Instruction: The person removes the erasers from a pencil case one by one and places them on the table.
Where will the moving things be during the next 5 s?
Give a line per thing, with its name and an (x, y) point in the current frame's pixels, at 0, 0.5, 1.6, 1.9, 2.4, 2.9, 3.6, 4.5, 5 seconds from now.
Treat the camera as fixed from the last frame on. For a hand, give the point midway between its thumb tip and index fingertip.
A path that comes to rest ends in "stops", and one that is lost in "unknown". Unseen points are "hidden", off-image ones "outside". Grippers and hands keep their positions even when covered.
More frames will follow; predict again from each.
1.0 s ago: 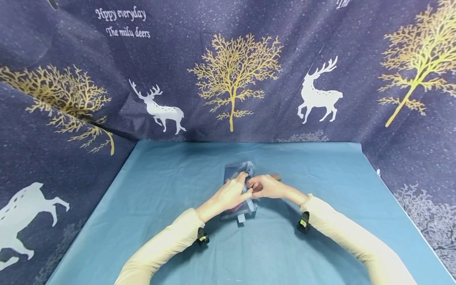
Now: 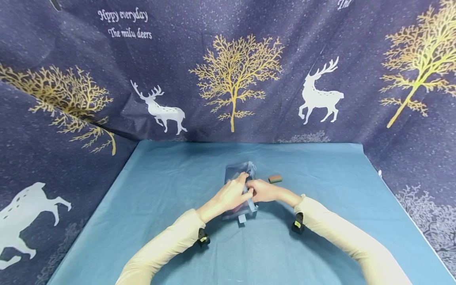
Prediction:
right hand: (250, 197) (247, 195) (249, 192) (248, 193) (247, 191) (247, 191) (248, 189) (252, 189) (256, 189)

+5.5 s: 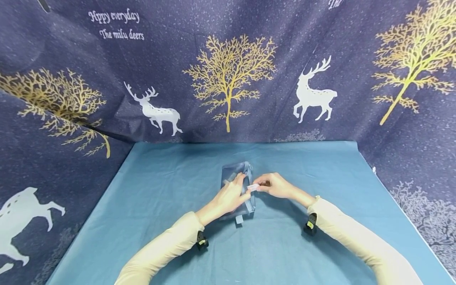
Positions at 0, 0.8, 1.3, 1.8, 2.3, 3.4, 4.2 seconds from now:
pink and white eraser: (253, 188) (255, 188) (258, 189) (260, 189) (262, 190) (266, 191) (269, 191)
right hand: (254, 189) (257, 189) (259, 190) (261, 190) (263, 191) (267, 191) (270, 192)

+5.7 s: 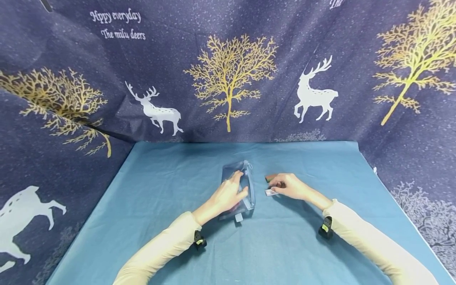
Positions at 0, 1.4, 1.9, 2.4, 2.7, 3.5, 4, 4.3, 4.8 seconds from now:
right hand: (271, 188) (261, 185) (257, 185) (256, 186) (254, 187) (251, 188) (246, 188) (244, 189) (242, 191)

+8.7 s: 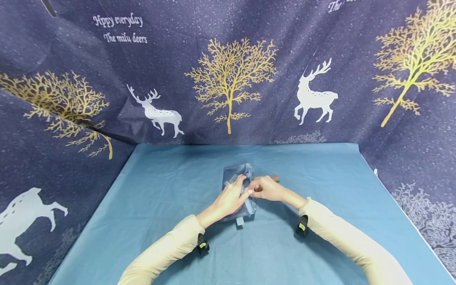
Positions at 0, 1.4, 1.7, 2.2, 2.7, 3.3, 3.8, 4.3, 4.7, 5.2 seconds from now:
white eraser: (251, 191) (255, 189) (257, 188) (260, 187) (263, 186) (265, 184) (266, 183) (268, 181) (273, 179) (277, 182)
right hand: (247, 194) (256, 191) (258, 191) (259, 191) (263, 190) (266, 187) (267, 186) (269, 184) (274, 182) (278, 185)

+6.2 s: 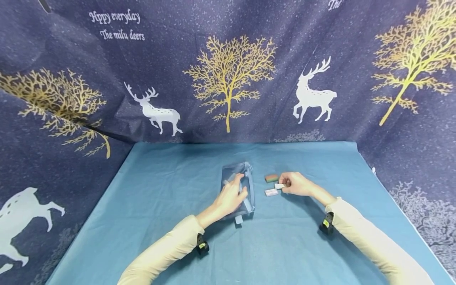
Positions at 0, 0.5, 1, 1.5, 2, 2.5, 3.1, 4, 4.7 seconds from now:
right hand: (281, 188) (276, 184) (266, 181) (259, 183) (254, 184) (252, 184) (249, 186) (245, 192) (245, 198)

